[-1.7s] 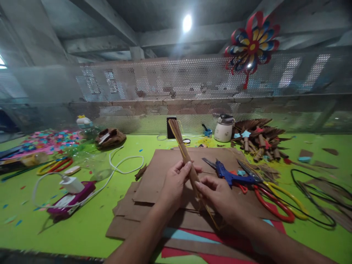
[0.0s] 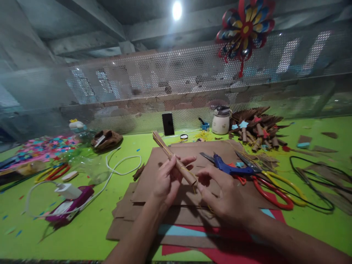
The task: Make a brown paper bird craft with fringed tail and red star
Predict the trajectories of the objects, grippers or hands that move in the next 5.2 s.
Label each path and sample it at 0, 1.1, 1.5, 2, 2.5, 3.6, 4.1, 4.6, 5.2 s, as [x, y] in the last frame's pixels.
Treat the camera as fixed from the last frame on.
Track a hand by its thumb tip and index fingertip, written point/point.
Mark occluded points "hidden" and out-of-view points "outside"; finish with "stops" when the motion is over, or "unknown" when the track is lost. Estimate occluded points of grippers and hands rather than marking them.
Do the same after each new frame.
brown paper tube with fringed tail and yellow string: [176, 161] [173, 162] [176, 163] [176, 162] [175, 163] [202, 167] [204, 163] [207, 165] [171, 157]
left hand: [177, 157]/[181, 160] [178, 160]/[181, 163] [182, 160]/[183, 162] [180, 161]/[181, 155] [179, 161]/[180, 153] [204, 173]/[208, 176] [206, 177]/[208, 173] [207, 177]/[213, 175] [177, 156]/[176, 155]
right hand: [201, 185]/[196, 182] [195, 188]/[200, 199] [198, 187]/[189, 180] [197, 183]/[202, 196] [194, 192]/[199, 205] [213, 152]/[210, 156] [221, 140]/[214, 144] [231, 135]/[227, 143] [188, 189]/[181, 191]

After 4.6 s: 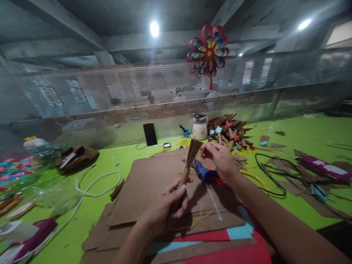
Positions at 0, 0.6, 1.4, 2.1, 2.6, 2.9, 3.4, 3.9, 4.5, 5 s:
brown paper tube with fringed tail and yellow string: [186, 173] [151, 171] [151, 175] [162, 177] [183, 164] [185, 166] [189, 171] [182, 174] [160, 169] [154, 170]
left hand: [186, 186]/[192, 183] [157, 169]/[156, 168] [156, 172]/[155, 171] [169, 176]/[168, 173] [186, 188]/[181, 180] [188, 189]/[182, 183] [179, 180]/[192, 186] [184, 185]/[185, 181] [165, 173]/[165, 173] [152, 172]/[155, 170]
right hand: [204, 143]/[202, 150] [168, 201]/[162, 204] [167, 213]/[167, 230] [179, 195]/[185, 209] [181, 175]/[179, 177] [183, 172]/[181, 175] [188, 163]/[189, 167] [185, 165]/[185, 173] [170, 213]/[167, 224] outside

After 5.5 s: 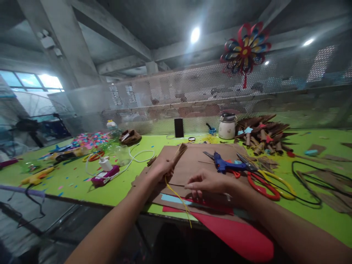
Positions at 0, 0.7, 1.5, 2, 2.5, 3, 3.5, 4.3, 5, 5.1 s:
brown paper tube with fringed tail and yellow string: [177, 159] [175, 145] [173, 146] [177, 143] [184, 142] [185, 144] [185, 145] [187, 144] [183, 145] [182, 144]
blue hot glue gun: [224, 164] [224, 164] [217, 161] [207, 145] [209, 162] [206, 161] [209, 165] [206, 163] stops
left hand: [176, 161]/[176, 161] [177, 152]/[176, 153] [175, 152]/[176, 155] [178, 153]/[178, 153] [180, 158]/[181, 156] [181, 160]/[182, 158] [180, 161]/[182, 157] [179, 161]/[181, 158] stops
right hand: [187, 189]/[188, 194] [193, 163]/[195, 171] [225, 166]/[220, 161] [208, 149]/[204, 157] [209, 172]/[206, 171] [206, 169]/[204, 172] [210, 177]/[208, 174] [206, 169]/[208, 175] [206, 170]/[206, 171] [207, 170]/[205, 170]

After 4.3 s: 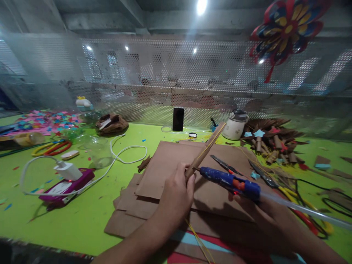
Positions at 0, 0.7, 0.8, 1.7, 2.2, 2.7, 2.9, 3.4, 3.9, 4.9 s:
brown paper tube with fringed tail and yellow string: [205, 152] [196, 152] [196, 150] [199, 152] [193, 149] [183, 145] [184, 149] [187, 151] [188, 153] [195, 160]
blue hot glue gun: [232, 183] [234, 183] [233, 183] [230, 182] [237, 179] [227, 172] [225, 173] [228, 172] [231, 171] [231, 171]
left hand: [193, 177]/[194, 171] [191, 172]/[190, 169] [193, 172]/[190, 168] [193, 175]/[192, 171] [197, 168]/[192, 168] [188, 165]/[184, 161] [190, 169]/[189, 167] [190, 171]/[193, 174] [194, 173]/[194, 176] [204, 179]/[200, 171]
right hand: [238, 196]/[232, 200] [239, 199]/[230, 195] [239, 198]/[229, 192] [236, 198]/[226, 198] [241, 194]/[231, 183] [232, 179]/[229, 172] [234, 177]/[229, 169] [145, 168]/[142, 167] [131, 166]/[129, 169] [205, 185]/[196, 184]

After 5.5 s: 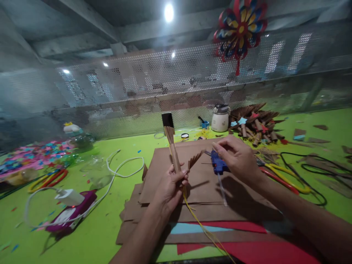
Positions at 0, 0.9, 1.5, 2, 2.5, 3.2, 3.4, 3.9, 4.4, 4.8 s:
brown paper tube with fringed tail and yellow string: [175, 158] [178, 156] [183, 154] [195, 152] [197, 154] [197, 156] [198, 156] stops
pleated brown paper wing: [194, 160] [196, 162] [199, 162] [201, 158] [201, 156] [201, 158] [200, 161] stops
left hand: [189, 172]/[183, 164] [196, 173]/[187, 168] [195, 173]/[192, 168] [198, 176]/[201, 173] [198, 179]/[202, 179] [196, 178]/[201, 182] [193, 175]/[200, 184] [192, 169]/[200, 185] [196, 172]/[199, 184] [196, 172]/[199, 182]
right hand: [213, 148]/[214, 152] [196, 167]/[197, 175] [199, 164]/[202, 171] [199, 162]/[200, 165] [200, 163]/[201, 164] [199, 165]/[201, 166] [198, 166]/[201, 166] [197, 167]/[199, 166] [198, 167]/[200, 168] [198, 168]/[200, 170]

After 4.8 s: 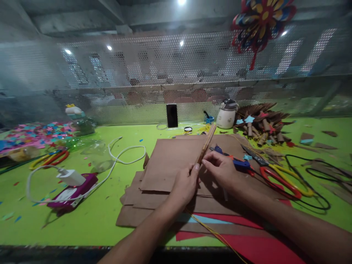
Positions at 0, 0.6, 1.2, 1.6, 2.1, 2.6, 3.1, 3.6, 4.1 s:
brown paper tube with fringed tail and yellow string: [205, 149] [205, 150] [205, 149] [203, 148] [203, 147] [200, 146] [200, 145] [200, 146] [194, 145]
pleated brown paper wing: [202, 155] [203, 154] [202, 154] [200, 152] [199, 152] [196, 149] [197, 149] [195, 149] [187, 145]
left hand: [200, 165]/[202, 175] [199, 165]/[201, 174] [199, 164]/[199, 174] [199, 163]/[200, 170] [199, 163]/[199, 170] [195, 161]/[199, 167] [197, 162]/[197, 167] [195, 163]/[198, 167] [200, 163]/[195, 164]

